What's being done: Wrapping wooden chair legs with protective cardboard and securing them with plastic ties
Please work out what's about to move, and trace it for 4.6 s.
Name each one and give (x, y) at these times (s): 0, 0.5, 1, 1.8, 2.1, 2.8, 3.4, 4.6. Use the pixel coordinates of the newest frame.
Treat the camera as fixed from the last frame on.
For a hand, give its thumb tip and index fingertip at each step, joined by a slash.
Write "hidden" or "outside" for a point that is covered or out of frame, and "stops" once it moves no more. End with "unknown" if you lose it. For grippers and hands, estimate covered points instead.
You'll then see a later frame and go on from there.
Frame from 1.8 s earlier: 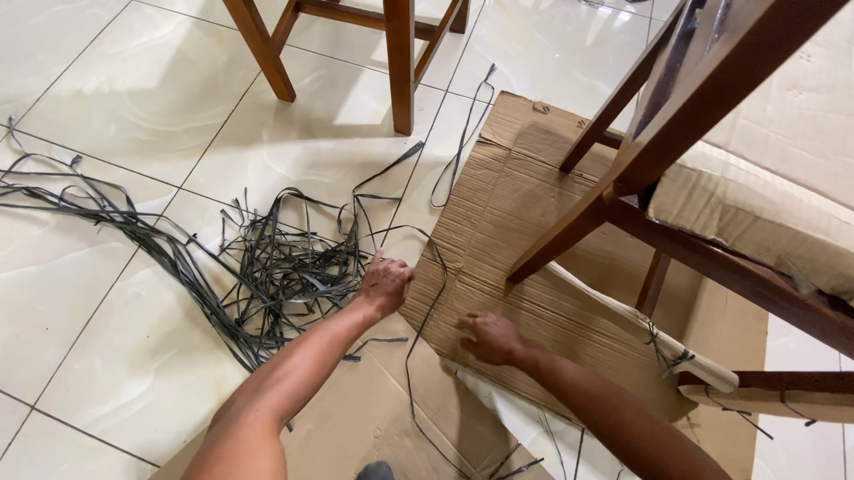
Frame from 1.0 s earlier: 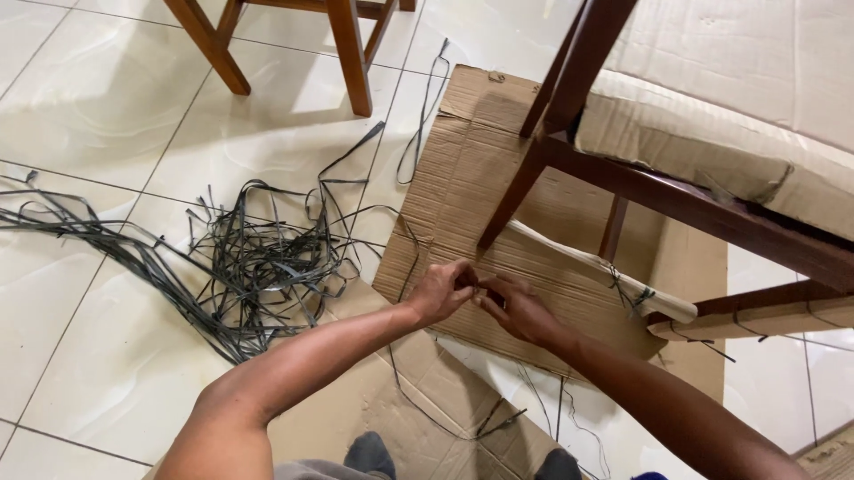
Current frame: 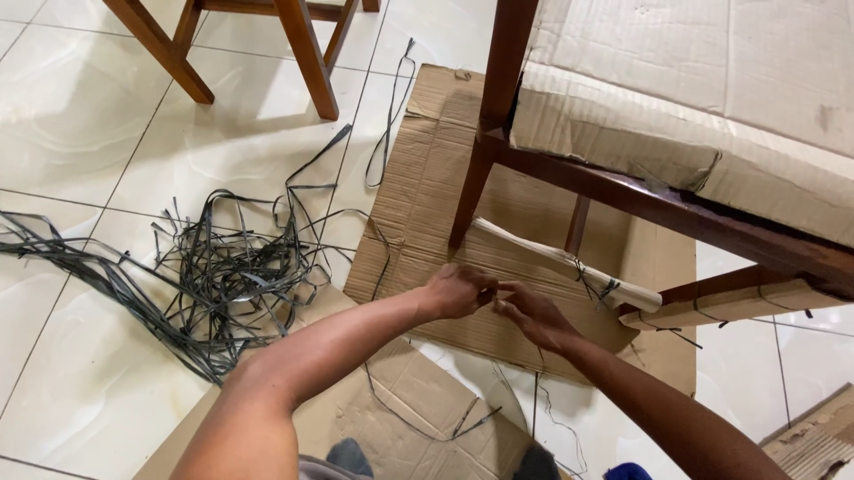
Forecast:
short thin black plastic tie: (498, 293) (519, 286) (516, 301) (511, 284) (512, 276) (504, 283) (512, 257) (522, 251)
left hand: (490, 294)/(486, 293) (492, 269)/(492, 267) (491, 253)/(513, 234) (513, 250)/(513, 242) (512, 247)/(512, 237) (522, 238)/(507, 249) (524, 231)/(522, 243) (520, 246)/(535, 224)
right hand: (497, 304)/(493, 288) (526, 294)/(528, 301) (513, 302)/(514, 305) (521, 263)/(517, 256) (536, 241)/(524, 253) (515, 254)/(513, 261) (513, 265)/(504, 255) (514, 262)/(519, 257)

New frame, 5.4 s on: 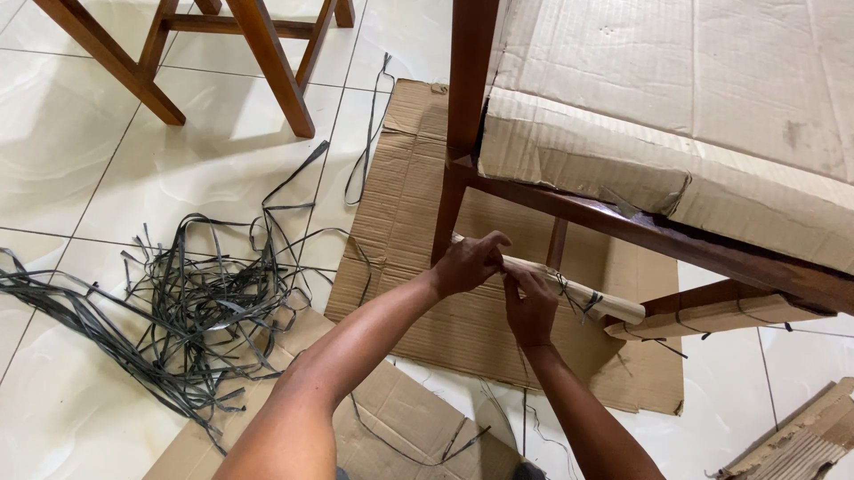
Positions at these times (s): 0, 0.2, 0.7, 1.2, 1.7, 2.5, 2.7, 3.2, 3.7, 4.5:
left hand: (496, 270)/(506, 247) (496, 263)/(504, 258) (496, 257)/(499, 259) (497, 260)/(502, 264) (491, 262)/(494, 262) (493, 259)/(488, 257) (496, 251)/(487, 252) (496, 253)/(500, 246) (498, 252)/(500, 245) (490, 240)/(494, 238)
right hand: (504, 273)/(502, 268) (501, 272)/(497, 267) (507, 264)/(520, 262) (502, 270)/(500, 264) (504, 271)/(503, 265) (498, 272)/(503, 272) (499, 269)/(503, 269) stops

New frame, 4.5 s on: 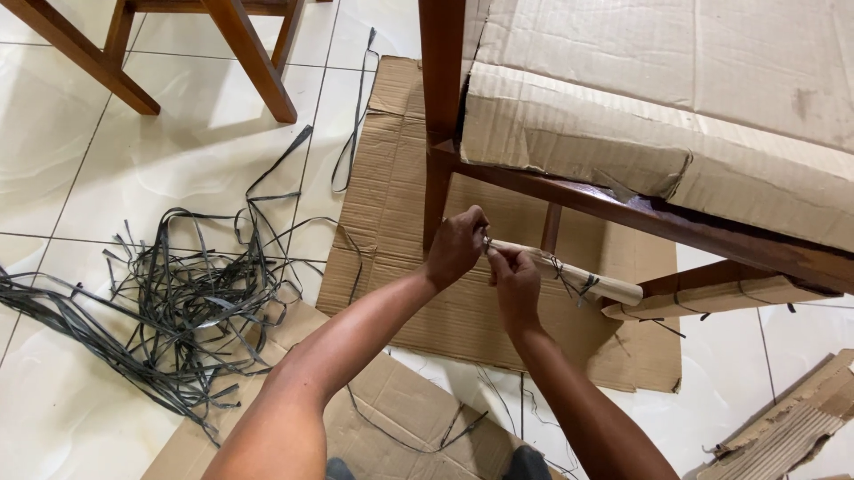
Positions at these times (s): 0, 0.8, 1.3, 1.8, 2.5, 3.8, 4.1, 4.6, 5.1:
short thin black plastic tie: (487, 245) (496, 235) (504, 239) (505, 242) (505, 232) (504, 233) (510, 232) (506, 236) (512, 241)
left hand: (482, 230)/(486, 228) (488, 220)/(488, 220) (487, 243)/(496, 217) (488, 243)/(493, 229) (489, 243)/(491, 242) (484, 247)/(483, 243) (487, 250)/(487, 248) (484, 241)/(481, 241) (485, 239)/(486, 236)
right hand: (491, 252)/(493, 253) (493, 270)/(491, 270) (490, 269)/(487, 269) (492, 262)/(492, 251) (501, 250)/(495, 249) (491, 252)/(494, 249) (494, 249)/(496, 248) (494, 252)/(496, 252) (498, 265)/(501, 264)

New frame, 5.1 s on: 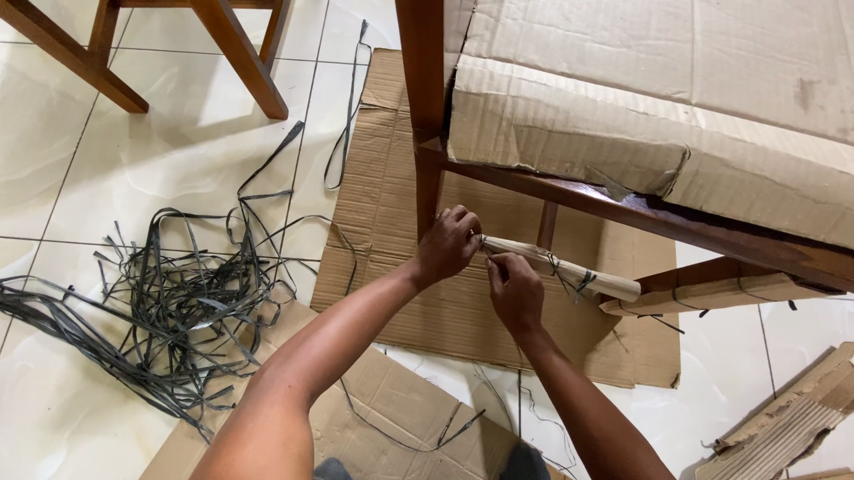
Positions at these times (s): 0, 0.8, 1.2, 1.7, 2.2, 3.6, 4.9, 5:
flat brown cardboard sheet: (494, 224) (494, 224) (494, 224) (494, 224) (494, 224) (516, 198) (525, 214) (522, 219)
short thin black plastic tie: (483, 247) (483, 252) (479, 251) (557, 250) stops
left hand: (475, 237)/(477, 234) (481, 236)/(476, 233) (458, 244)/(464, 240) (425, 207)/(399, 173) (429, 198)/(429, 172) (458, 183)/(451, 152) (498, 227)/(505, 186) (500, 234)/(509, 192)
right hand: (488, 263)/(492, 262) (480, 276)/(487, 281) (491, 279)/(495, 281) (517, 266)/(533, 251) (514, 272)/(532, 248) (509, 258)/(551, 223) (576, 259)/(601, 216) (577, 263)/(603, 219)

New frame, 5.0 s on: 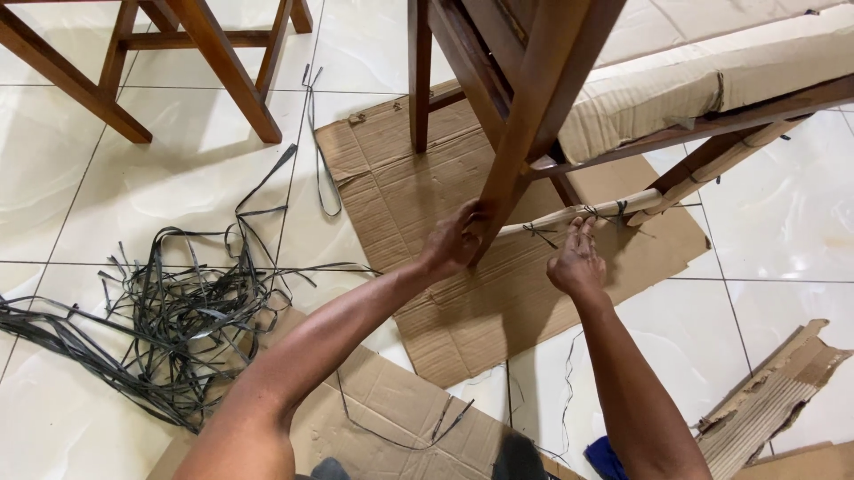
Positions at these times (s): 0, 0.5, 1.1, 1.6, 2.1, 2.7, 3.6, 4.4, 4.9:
long black plastic strap: (338, 375) (338, 375) (338, 375) (252, 420) (275, 400) stops
short black plastic strip: hidden hidden hidden hidden hidden hidden (267, 255) (393, 243) (361, 251)
left hand: (482, 236)/(488, 196) (465, 271)/(487, 228) (361, 361)/(371, 336) (338, 390)/(336, 383) (269, 326)/(264, 335) (247, 283)/(234, 269) (234, 262)/(243, 256) (351, 240)/(361, 236) (301, 242)/(306, 238)
right hand: (557, 262)/(579, 221) (546, 292)/(569, 259) (454, 323)/(452, 317) (387, 326)/(387, 319) (366, 340)/(364, 332) (392, 352)/(395, 345) (404, 347)/(408, 341) (369, 277)/(357, 237) (362, 284)/(366, 283)

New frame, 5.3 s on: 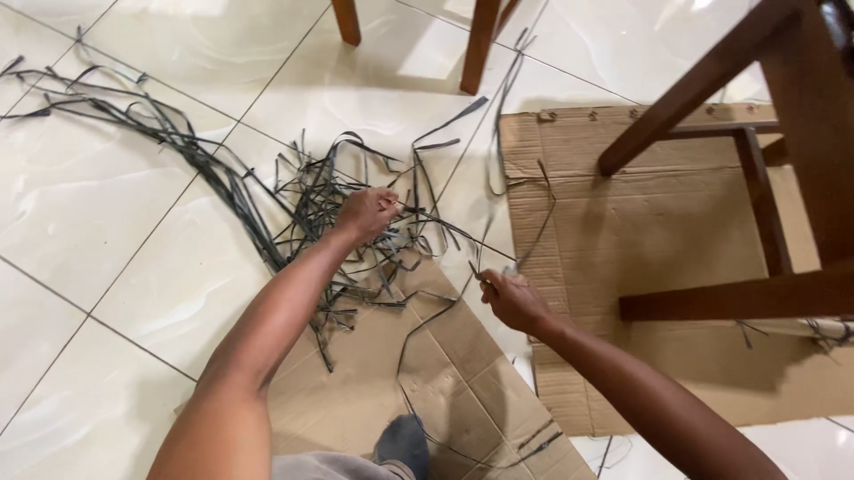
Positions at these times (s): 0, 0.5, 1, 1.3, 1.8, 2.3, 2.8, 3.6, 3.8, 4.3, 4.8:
short black plastic strip: (476, 275) (451, 291) (482, 285) stops
short black plastic tie: hidden hidden hidden (380, 203) (415, 187) (531, 220) (554, 243) (542, 316) (563, 336) (587, 376) (633, 390)
left hand: (395, 207)/(396, 197) (393, 229)/(404, 218) (381, 224)/(386, 219) (377, 211)/(379, 209) (416, 188)/(416, 186) (528, 229)/(531, 224) (558, 238)/(557, 234) (478, 229)/(475, 227) (422, 222)/(420, 219) (381, 236)/(384, 228) (482, 257)/(483, 252)
right hand: (483, 288)/(479, 282) (454, 318)/(439, 313) (441, 333)/(423, 319) (453, 332)/(436, 321) (486, 322)/(473, 311) (522, 269)/(531, 238) (546, 271)/(535, 264) (534, 283)/(532, 294) (546, 291)/(545, 295) (557, 304)/(562, 307) (606, 322)/(604, 319)

